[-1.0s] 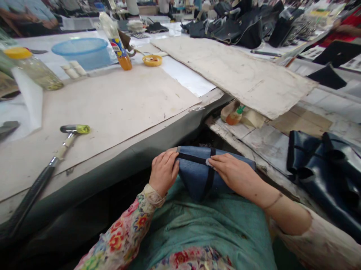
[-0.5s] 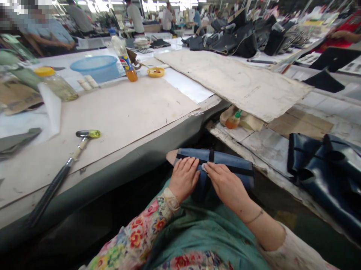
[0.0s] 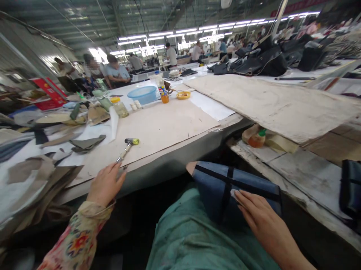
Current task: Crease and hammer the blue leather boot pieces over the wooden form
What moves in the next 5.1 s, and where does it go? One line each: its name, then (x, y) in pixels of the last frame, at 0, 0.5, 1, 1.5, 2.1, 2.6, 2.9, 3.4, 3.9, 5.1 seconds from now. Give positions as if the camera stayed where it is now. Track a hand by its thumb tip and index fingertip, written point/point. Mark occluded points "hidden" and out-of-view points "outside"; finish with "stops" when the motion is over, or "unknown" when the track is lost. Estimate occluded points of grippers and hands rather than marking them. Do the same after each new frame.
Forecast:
black-handled mallet with yellow-green tip: (119, 160) (152, 168) (202, 198) (205, 191) (210, 210) (206, 189) (206, 188) (209, 195) (155, 133) (145, 138)
blue leather boot piece with black tape: (231, 191) (228, 191) (228, 192) (226, 190) (227, 191) (227, 190) (226, 188) (224, 189) (225, 190) (217, 182)
left hand: (127, 173)/(122, 164) (147, 181)/(147, 181) (192, 209)/(188, 215) (193, 204)/(192, 206) (202, 215)/(201, 227) (200, 209)/(198, 193) (199, 204)/(198, 191) (200, 205)/(200, 194) (153, 140)/(151, 137) (187, 134)/(187, 137)
right hand: (239, 209)/(234, 194) (255, 213)/(248, 197) (258, 214)/(249, 198) (258, 213)/(249, 197) (258, 213)/(250, 198) (261, 215)/(253, 199) (261, 215)/(253, 199) (259, 216)/(251, 198) (262, 199)/(253, 185) (195, 146)/(192, 142)

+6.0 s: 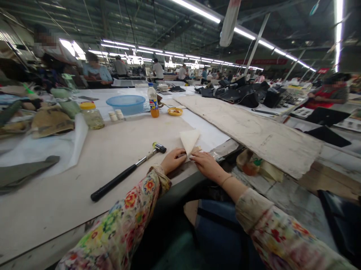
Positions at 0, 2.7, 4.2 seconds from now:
blue leather boot piece with black tape: (226, 232) outside outside
tapered wooden form: (191, 211) (244, 228) (254, 229)
left hand: (186, 156)/(188, 155) (328, 257)/(325, 244) (333, 258)/(322, 251)
right hand: (197, 163)/(189, 159) outside outside

